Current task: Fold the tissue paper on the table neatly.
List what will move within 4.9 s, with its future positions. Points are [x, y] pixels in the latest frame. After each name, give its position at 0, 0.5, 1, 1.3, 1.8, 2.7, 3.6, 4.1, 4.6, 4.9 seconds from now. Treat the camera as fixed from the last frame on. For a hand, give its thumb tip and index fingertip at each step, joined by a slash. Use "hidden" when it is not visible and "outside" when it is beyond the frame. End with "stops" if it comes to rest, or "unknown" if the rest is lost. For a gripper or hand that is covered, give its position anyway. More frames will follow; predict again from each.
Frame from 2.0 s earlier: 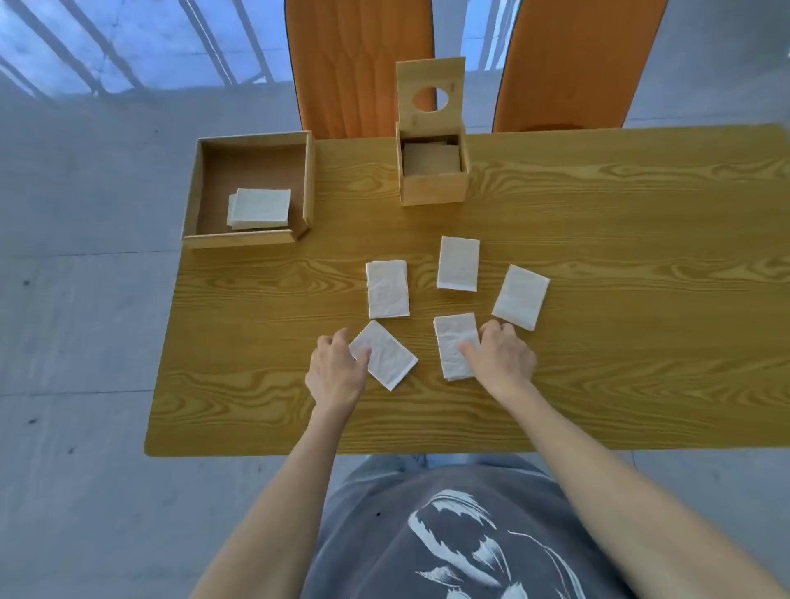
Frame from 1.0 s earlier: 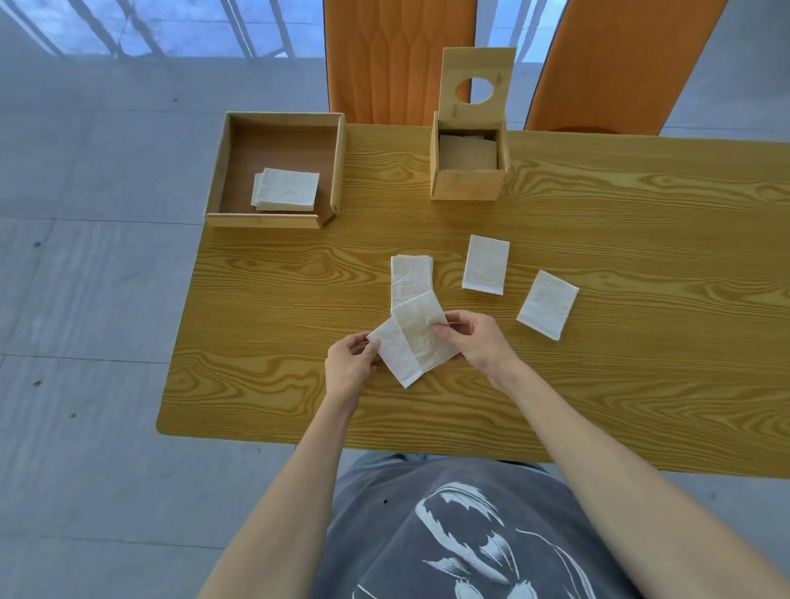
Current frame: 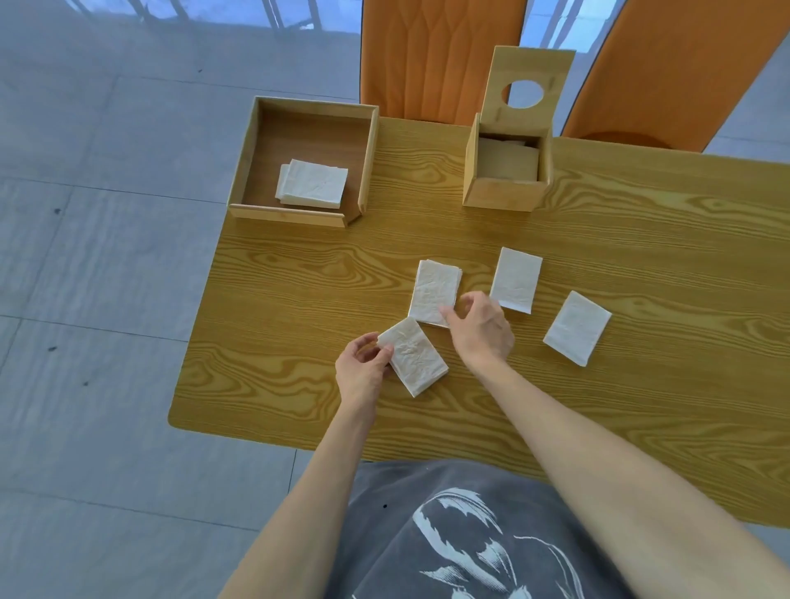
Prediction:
folded white tissue: [413, 357] [402, 347] [413, 337] hidden hidden hidden hidden hidden hidden hidden
folded white tissue: [434, 293] [428, 286] [446, 283] [427, 325] [430, 328] [439, 320] [432, 332] hidden hidden hidden
folded white tissue: [516, 280] [516, 280] [516, 280] [516, 280] [516, 280] [504, 285] [470, 313] [440, 326] [447, 330] [469, 327]
left hand: [393, 348]/[380, 338] [380, 340]/[374, 329] [388, 324]/[383, 316] [392, 322]/[398, 316] [422, 325]/[404, 309] [425, 315]/[408, 302] [419, 327]/[407, 317] [416, 317]/[408, 316] [433, 331]/[416, 313] [452, 322]/[435, 308]
right hand: [445, 302]/[465, 299] [438, 294]/[450, 291] [460, 290]/[466, 285] [442, 329]/[447, 324] [442, 327]/[455, 324] [514, 284]/[528, 290] [480, 313]/[484, 299] [454, 324]/[455, 315] [520, 312]/[527, 309] [591, 318]/[610, 321]

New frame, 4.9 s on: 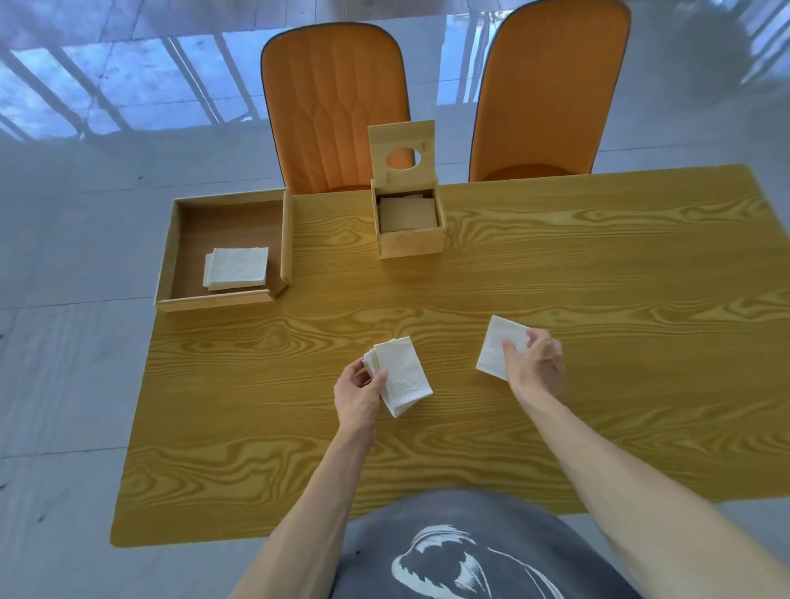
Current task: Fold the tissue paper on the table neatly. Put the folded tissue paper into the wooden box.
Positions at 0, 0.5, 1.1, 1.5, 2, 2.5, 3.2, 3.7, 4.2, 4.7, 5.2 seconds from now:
folded white tissue: [505, 348] [492, 351] [440, 343] [404, 374] [403, 379] [403, 361] [405, 366] [405, 359] [407, 350] [409, 232] [408, 203]
left hand: [385, 371]/[369, 360] [387, 378]/[373, 365] [376, 371]/[377, 366] [380, 368]/[378, 365] [391, 375]/[390, 371] [382, 369]/[377, 356] [387, 380]/[391, 361] [391, 374]/[389, 346] [388, 354]/[390, 340] [382, 213]/[381, 222] [384, 183]/[377, 189]
right hand: [511, 339]/[531, 337] [497, 352]/[517, 349] [452, 338]/[456, 334] [413, 367]/[418, 363] [409, 375]/[421, 354] [416, 368]/[417, 360] [425, 373]/[422, 360] [426, 369]/[421, 347] [429, 356]/[423, 342] [432, 219]/[436, 220] [430, 181]/[441, 185]

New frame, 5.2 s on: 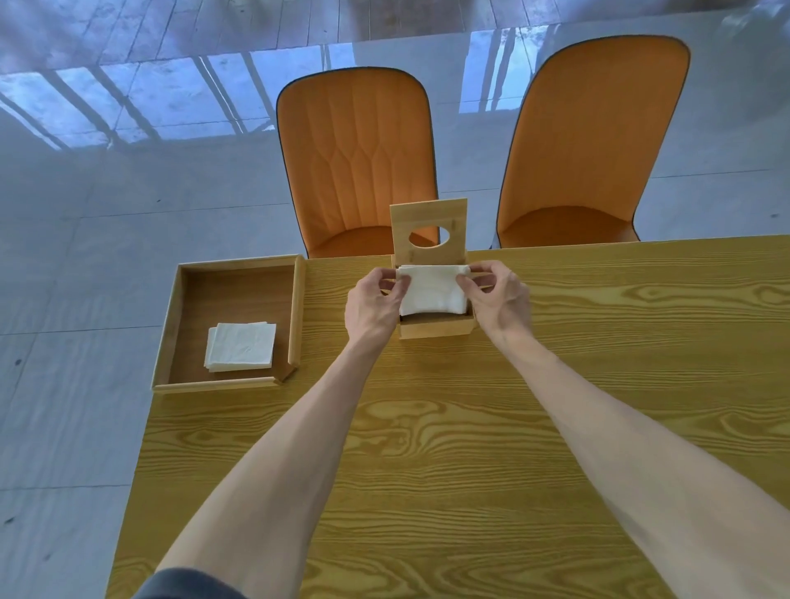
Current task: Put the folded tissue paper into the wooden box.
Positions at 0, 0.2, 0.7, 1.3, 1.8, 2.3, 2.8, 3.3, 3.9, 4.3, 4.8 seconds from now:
stack of folded white tissues: [241, 346] [241, 346] [241, 346] [241, 346] [241, 346] [240, 344] [244, 347] [245, 355] [243, 351] [243, 339] [321, 348]
left hand: [406, 270]/[398, 272] [403, 272]/[396, 277] [407, 281]/[385, 274] [367, 301]/[359, 305] [224, 347]/[223, 341] [202, 337]/[190, 325] [206, 342]/[192, 333] [220, 359]/[213, 344] [218, 366]/[219, 344] [212, 339]/[214, 333] [286, 345]/[284, 336]
right hand: [460, 269]/[471, 269] [459, 264]/[467, 272] [460, 285]/[479, 276] [446, 285]/[457, 272] [294, 335]/[302, 319] [246, 349]/[272, 327] [248, 344]/[263, 335] [243, 352]/[256, 334] [253, 353]/[249, 335] [247, 338]/[254, 332] [324, 342]/[338, 341]

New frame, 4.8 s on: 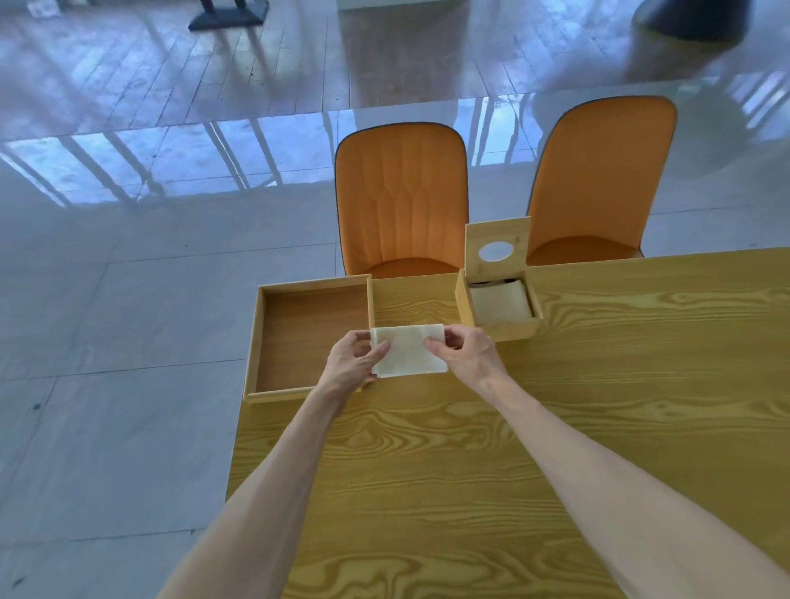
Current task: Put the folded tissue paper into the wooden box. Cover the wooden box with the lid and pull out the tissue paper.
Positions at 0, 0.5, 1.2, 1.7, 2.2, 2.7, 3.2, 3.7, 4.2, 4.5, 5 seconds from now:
stack of folded white tissues: [409, 350] [496, 337] [498, 301] [497, 303] [498, 308] [498, 308] [498, 308] hidden hidden hidden hidden
wooden lid with oval hole: [496, 249] [496, 249] [496, 249] [496, 249] [500, 247] [504, 258] [509, 284] [505, 295] stops
left hand: [391, 341]/[381, 337] [478, 326]/[467, 324] [482, 284]/[473, 287] [481, 288]/[462, 281] [470, 222]/[478, 235] [478, 230]/[473, 248] [493, 291]/[466, 289] [492, 312]/[457, 295] [490, 312]/[462, 295] [492, 303]/[463, 284] [494, 302]/[464, 282]
right hand: [425, 337]/[431, 339] [524, 324]/[525, 323] [528, 276]/[529, 281] [525, 284]/[539, 275] [549, 207]/[530, 225] [540, 226]/[532, 242] [542, 287]/[545, 279] [535, 310]/[545, 293] [524, 297]/[527, 278] [500, 291]/[498, 283] [501, 288]/[499, 287]

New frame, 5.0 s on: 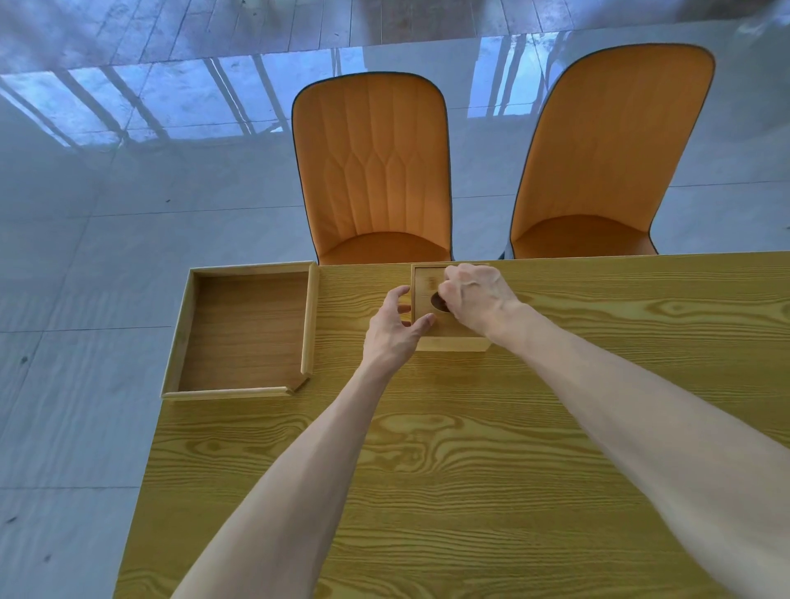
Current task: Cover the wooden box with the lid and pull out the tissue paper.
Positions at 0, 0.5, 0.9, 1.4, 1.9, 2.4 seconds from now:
single white tissue sheet: hidden [445, 301] [448, 301] [451, 301] [459, 297] [463, 291]
right hand: [449, 293]/[449, 290] [447, 289]/[451, 283] [449, 293]/[455, 284] [455, 293]/[455, 285] [459, 282]/[461, 274] [476, 255]/[478, 253]

